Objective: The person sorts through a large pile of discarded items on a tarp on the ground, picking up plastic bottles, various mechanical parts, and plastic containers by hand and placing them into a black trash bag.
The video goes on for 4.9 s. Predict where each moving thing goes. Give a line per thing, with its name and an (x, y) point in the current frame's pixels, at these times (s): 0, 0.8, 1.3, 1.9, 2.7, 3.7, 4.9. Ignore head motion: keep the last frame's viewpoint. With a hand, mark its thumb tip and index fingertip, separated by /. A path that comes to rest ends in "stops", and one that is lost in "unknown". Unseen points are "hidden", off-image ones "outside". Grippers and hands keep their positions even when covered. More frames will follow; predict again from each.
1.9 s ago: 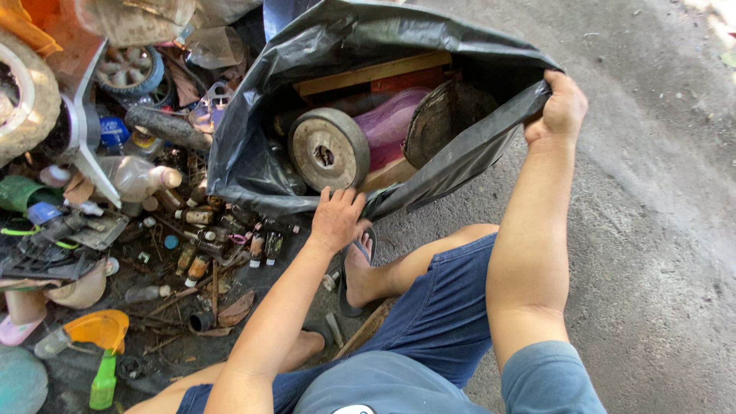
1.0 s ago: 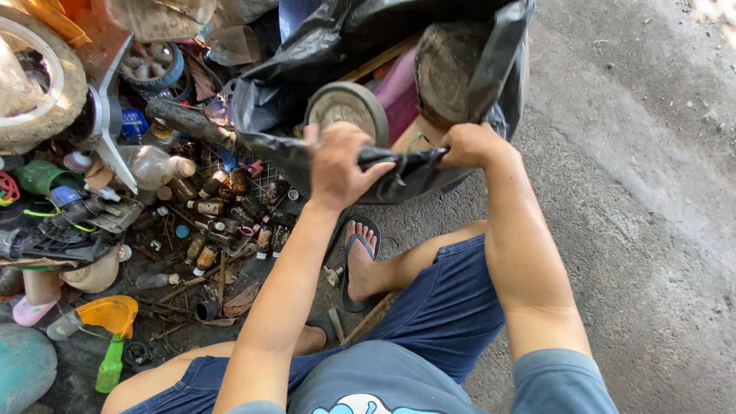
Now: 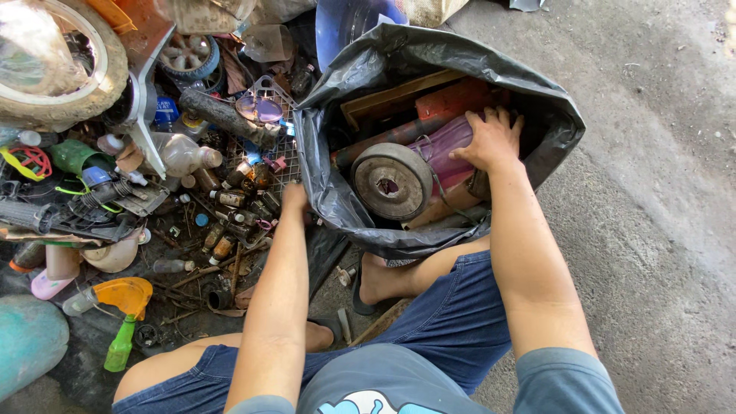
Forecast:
black trash bag: (435, 140) (450, 116) (433, 111) (457, 117) (543, 113) stops
dirty dark tube: (225, 117) (225, 117) (225, 117) (225, 117) (225, 117) (225, 117) (242, 121)
left hand: (314, 174)/(313, 178) (318, 128)/(321, 144) (236, 100)/(244, 109) (328, 78)/(278, 76) (367, 46)/(356, 71) (355, 153)/(326, 128) (300, 260)/(294, 258)
right hand: (452, 158)/(470, 112) (570, 123)/(632, 77) (620, 93)/(607, 90) (593, 105)/(663, 70) outside (361, 120)/(365, 76) (274, 129)/(282, 134)

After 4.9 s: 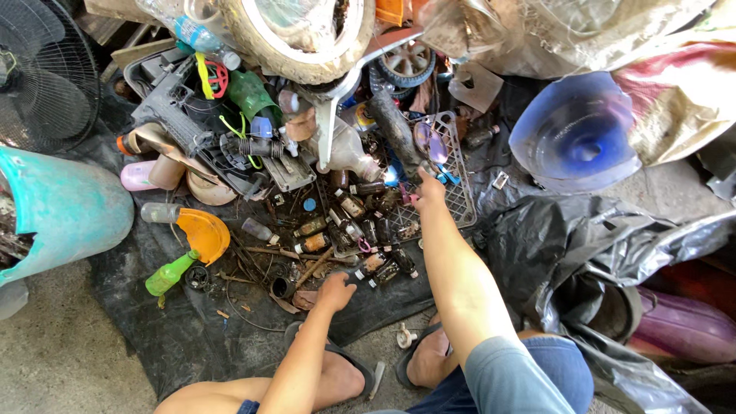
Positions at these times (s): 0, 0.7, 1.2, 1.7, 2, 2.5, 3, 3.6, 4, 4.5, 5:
dirty dark tube: (398, 136) (391, 209) (403, 264) (525, 287) outside (720, 361) (648, 297) (667, 293) (708, 338) stops
white four-legged fan base: (328, 98) (328, 98) (328, 98) (328, 98) (328, 98) (328, 98) (328, 98) (328, 98) (328, 98) (328, 98) (329, 117)
left hand: (354, 286)/(346, 277) (354, 257)/(319, 229) (323, 247)/(337, 253) (418, 244)/(442, 260) (534, 314)/(525, 284) (509, 307)/(501, 275) (451, 283)/(441, 257) (401, 265)/(393, 246) (368, 262)/(356, 241) (342, 235)/(322, 213) (343, 164)/(314, 152)
right hand: (416, 158)/(418, 167) (445, 204)/(429, 205) (480, 218)/(468, 222) (606, 299)/(604, 270) outside (662, 342)/outside (606, 302)/(690, 289) (660, 284)/(707, 277) (495, 237)/(519, 203) (428, 267)/(436, 230) (420, 268)/(425, 232)

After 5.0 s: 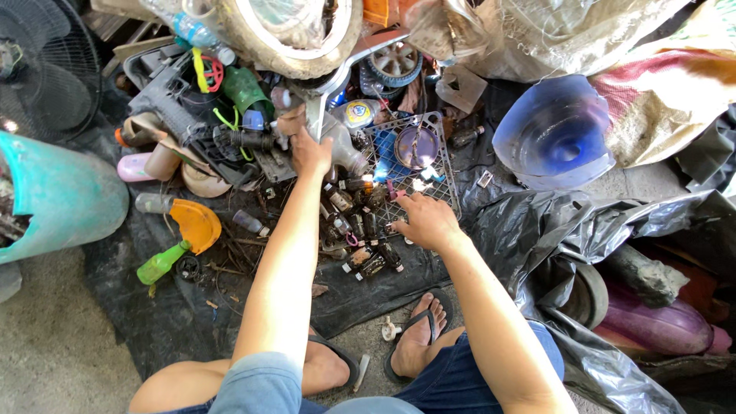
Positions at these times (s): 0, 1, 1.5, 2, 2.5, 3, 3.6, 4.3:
black trash bag: (621, 299) (621, 299) (621, 299) (621, 299) (621, 299) (629, 323) (608, 321) (603, 321)
white four-legged fan base: (316, 92) (365, 163) (359, 202) (370, 205) (442, 188) (691, 337) outside (610, 364)
left hand: (330, 139)/(304, 128) (364, 228)/(350, 225) (345, 261)/(337, 257) (353, 263)/(344, 263) (376, 254)/(360, 251) (548, 323)/(512, 289) (582, 383)/(589, 354) (475, 284)/(476, 277)
right hand: (395, 226)/(400, 195) (397, 227)/(401, 200) (401, 224)/(406, 198) (400, 217)/(407, 191) (607, 272)/(639, 245) outside/(552, 410) outside (602, 337)/(690, 352)

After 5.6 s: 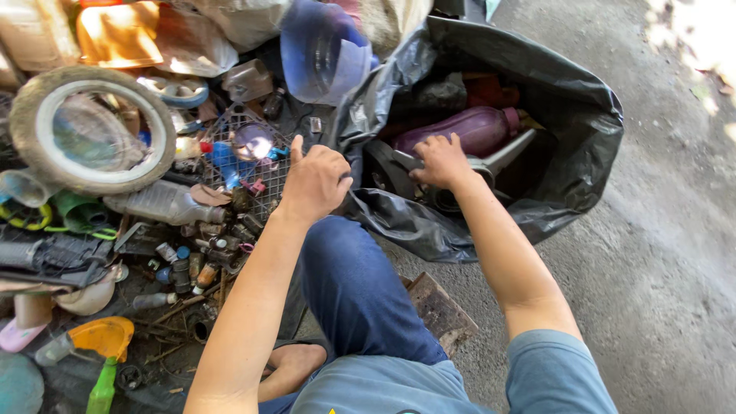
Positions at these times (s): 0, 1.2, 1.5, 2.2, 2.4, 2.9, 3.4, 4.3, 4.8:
small tire with white rim: (94, 130) (98, 127) (185, 164) (305, 86) (440, 91) (455, 96) (444, 102) stops
dirty clear plastic wrapper: (94, 133) (94, 133) (94, 133) (94, 133) (94, 133) (94, 133) (94, 133) (98, 137) (173, 190)
left hand: (347, 181)/(344, 177) (116, 161)/(71, 172) (196, 199)/(194, 204) (233, 240)/(244, 239) (227, 254)/(237, 252) (221, 259)/(227, 259) (228, 243)/(233, 245) (141, 165)/(130, 168) (214, 223)/(213, 222)
right hand: (413, 177)/(418, 150) (253, 204)/(257, 189) (250, 169)/(264, 166) (374, 58)/(370, 58) (516, 102)/(503, 100) (485, 117)/(513, 115) (247, 132)/(250, 103) (268, 192)/(269, 175) (257, 193)/(242, 165)

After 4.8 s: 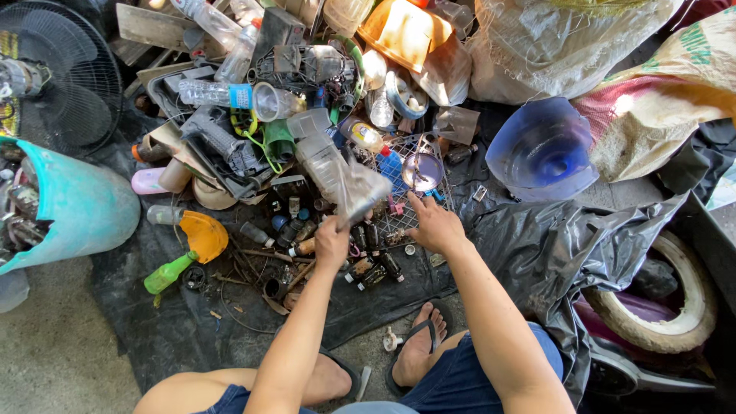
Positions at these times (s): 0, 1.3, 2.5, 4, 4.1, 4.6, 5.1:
dirty clear plastic wrapper: (357, 190) (699, 283) (582, 248) (578, 267) stops
black mechanical part: (305, 69) (305, 69) (305, 69) (313, 69) (311, 69) (318, 81) (324, 144)
left hand: (347, 223)/(345, 220) (310, 255)/(312, 251) (320, 262)/(320, 258) (294, 87)/(281, 43) (291, 89)/(285, 45) (303, 83)/(301, 61) (314, 159)/(323, 142)
right hand: (409, 233)/(411, 200) outside (553, 255)/(585, 251) (404, 245)/(408, 219) (404, 244)/(408, 220) (409, 254)/(414, 230) (404, 241)/(406, 205)

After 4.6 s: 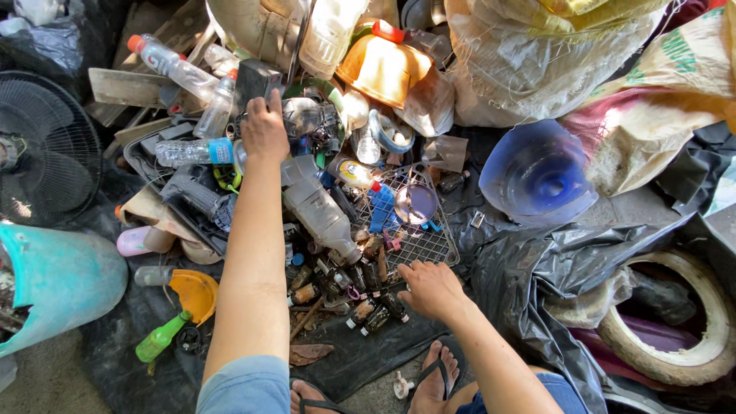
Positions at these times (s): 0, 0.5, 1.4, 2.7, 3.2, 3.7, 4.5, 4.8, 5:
black mechanical part: (293, 118) (302, 187) (439, 262) (606, 281) (600, 292) (595, 303) stops
large cloudy plastic bottle: (320, 215) (320, 215) (320, 215) (320, 215) (320, 215) (320, 215) (327, 198) (345, 210) (406, 198)
left hand: (278, 122)/(274, 100) (294, 202)/(301, 185) (340, 304)/(322, 279) (364, 330)/(357, 302) (347, 318)/(337, 295) (330, 319)/(321, 307) (322, 329)/(314, 321) stops
right hand: (400, 296)/(403, 269) (393, 286)/(392, 246) (458, 301)/(482, 243) (579, 311)/(657, 300) (576, 276)/(666, 262) (351, 277)/(365, 257) (357, 234)/(361, 235) (394, 197)/(395, 203) (478, 178)/(478, 185)

